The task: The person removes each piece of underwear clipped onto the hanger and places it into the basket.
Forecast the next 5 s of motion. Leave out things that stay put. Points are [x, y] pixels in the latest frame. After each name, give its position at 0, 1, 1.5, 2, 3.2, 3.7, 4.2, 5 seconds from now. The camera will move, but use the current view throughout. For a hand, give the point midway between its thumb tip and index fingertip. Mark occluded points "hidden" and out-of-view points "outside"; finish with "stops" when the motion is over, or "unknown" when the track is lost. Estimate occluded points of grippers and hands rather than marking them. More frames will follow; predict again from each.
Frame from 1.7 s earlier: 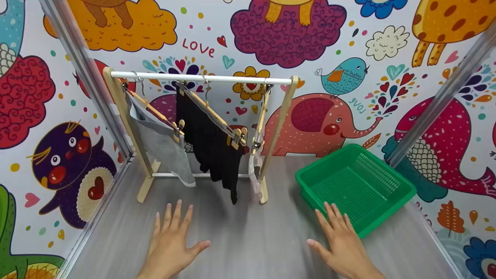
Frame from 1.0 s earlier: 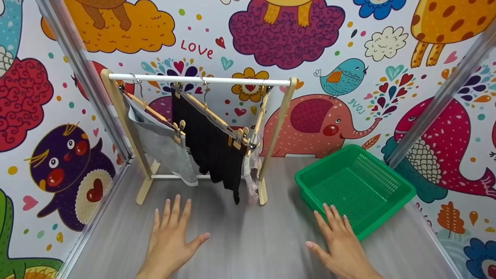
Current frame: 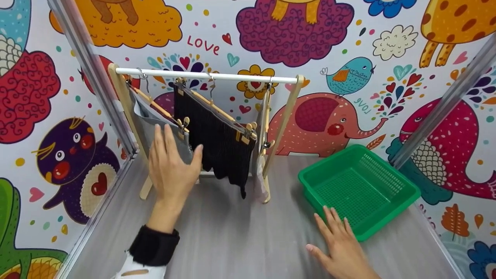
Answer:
gray boxer briefs with white trim: [151, 124] [159, 114] [155, 117] [151, 156] [146, 200] [162, 218] [176, 234] [221, 257]
wooden clip hanger: [157, 108] [152, 105] [146, 105] [138, 120] [147, 162] [160, 185] [181, 198] [234, 212]
left hand: [184, 140] [158, 125] [147, 124] [132, 144] [104, 200] [109, 214] [130, 221] [187, 224]
right hand: [309, 232] [309, 234] [310, 234] [310, 234] [312, 233] [311, 229] [313, 225] [306, 214]

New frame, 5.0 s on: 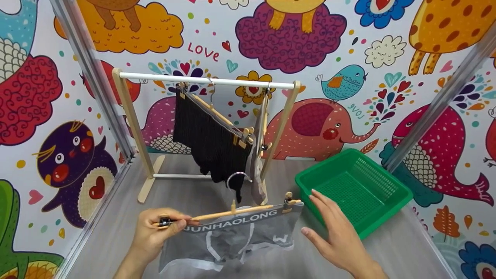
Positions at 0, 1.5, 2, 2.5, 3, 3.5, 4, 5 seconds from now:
gray boxer briefs with white trim: [231, 240] [266, 248] [271, 241] [272, 240] [272, 240] [271, 240] [271, 241] [302, 256]
wooden clip hanger: [234, 212] [274, 220] [281, 216] stops
left hand: [188, 224] [234, 222] [229, 215] [230, 212] [231, 210] [231, 214] [230, 214] [234, 213]
right hand: [304, 215] [303, 229] [309, 226] stops

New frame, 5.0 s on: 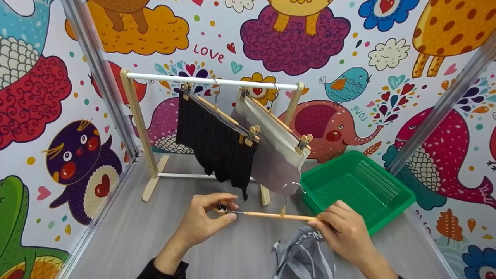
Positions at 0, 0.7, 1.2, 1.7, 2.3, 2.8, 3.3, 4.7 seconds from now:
gray boxer briefs with white trim: [304, 256] [302, 257] [303, 256] [302, 257] [299, 253] [297, 250] [292, 256] [292, 256]
wooden clip hanger: [282, 216] [278, 218] [279, 219] [275, 218] [271, 217] [271, 215] [270, 215] [245, 208]
left hand: [237, 212] [245, 223] [245, 226] [239, 225] [236, 226] [236, 225] [234, 224] [209, 224]
right hand: [312, 227] [309, 227] [308, 226] [315, 218] [321, 216] [322, 214] [322, 214] [311, 216]

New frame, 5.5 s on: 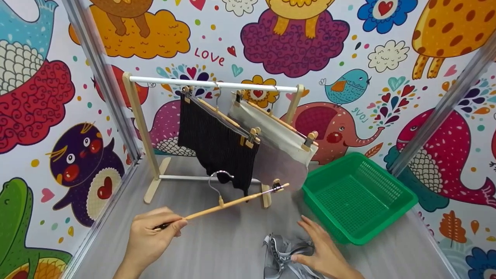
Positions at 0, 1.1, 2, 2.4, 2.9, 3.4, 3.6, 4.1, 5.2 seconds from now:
gray boxer briefs with white trim: [285, 257] [282, 260] [283, 260] [286, 259] [295, 250] [301, 242] [306, 239] [324, 224] [356, 203]
wooden clip hanger: [223, 206] [186, 193] [166, 176] [162, 163] [158, 154] [162, 130] [159, 122] [153, 116] [152, 110]
left hand: [187, 225] [150, 222] [134, 208] [134, 197] [134, 183] [141, 157] [140, 149] [136, 139] [137, 131]
right hand: [293, 242] [287, 264] [293, 258] [297, 253] [305, 245] [312, 235] [315, 233] [336, 218] [369, 196]

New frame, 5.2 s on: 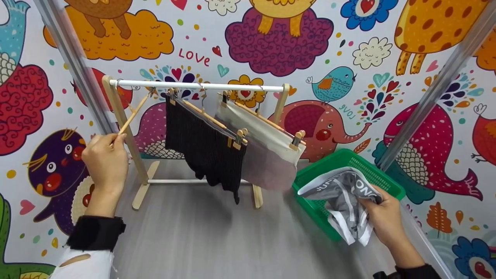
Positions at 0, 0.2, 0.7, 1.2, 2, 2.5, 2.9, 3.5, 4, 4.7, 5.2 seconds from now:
gray boxer briefs with white trim: [345, 200] [349, 196] [355, 189] [362, 184] [345, 197] stops
wooden clip hanger: [135, 114] [136, 114] [132, 116] [128, 119] [122, 123] [128, 122] stops
left hand: [120, 136] [120, 137] [115, 140] [114, 150] [110, 165] [123, 179] [141, 181] [181, 184] [207, 176] [230, 157] [221, 150]
right hand: [358, 192] [362, 188] [368, 182] [374, 180] [377, 181] [374, 183] [373, 185] [369, 188] [361, 192] [350, 198] [345, 201]

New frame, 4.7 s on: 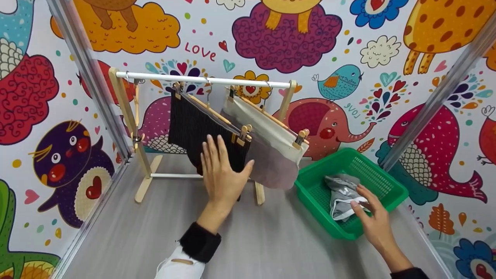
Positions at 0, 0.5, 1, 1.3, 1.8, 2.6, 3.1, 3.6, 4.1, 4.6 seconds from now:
black striped underwear: [198, 133] [198, 133] [191, 122] [210, 130] [207, 149] [204, 153] [198, 165] [192, 182] [192, 197] [195, 205]
wooden clip hanger: [208, 109] [208, 109] [201, 110] [203, 113] [198, 115] [193, 121] [191, 131] [191, 147] [197, 161] [200, 170]
left hand: [234, 152] [226, 145] [211, 133] [203, 132] [194, 134] [186, 141] [176, 156] [170, 174] [170, 187] [169, 194]
right hand: [354, 196] [348, 199] [344, 201] [342, 202] [337, 204] [334, 206] [331, 207] [328, 206] stops

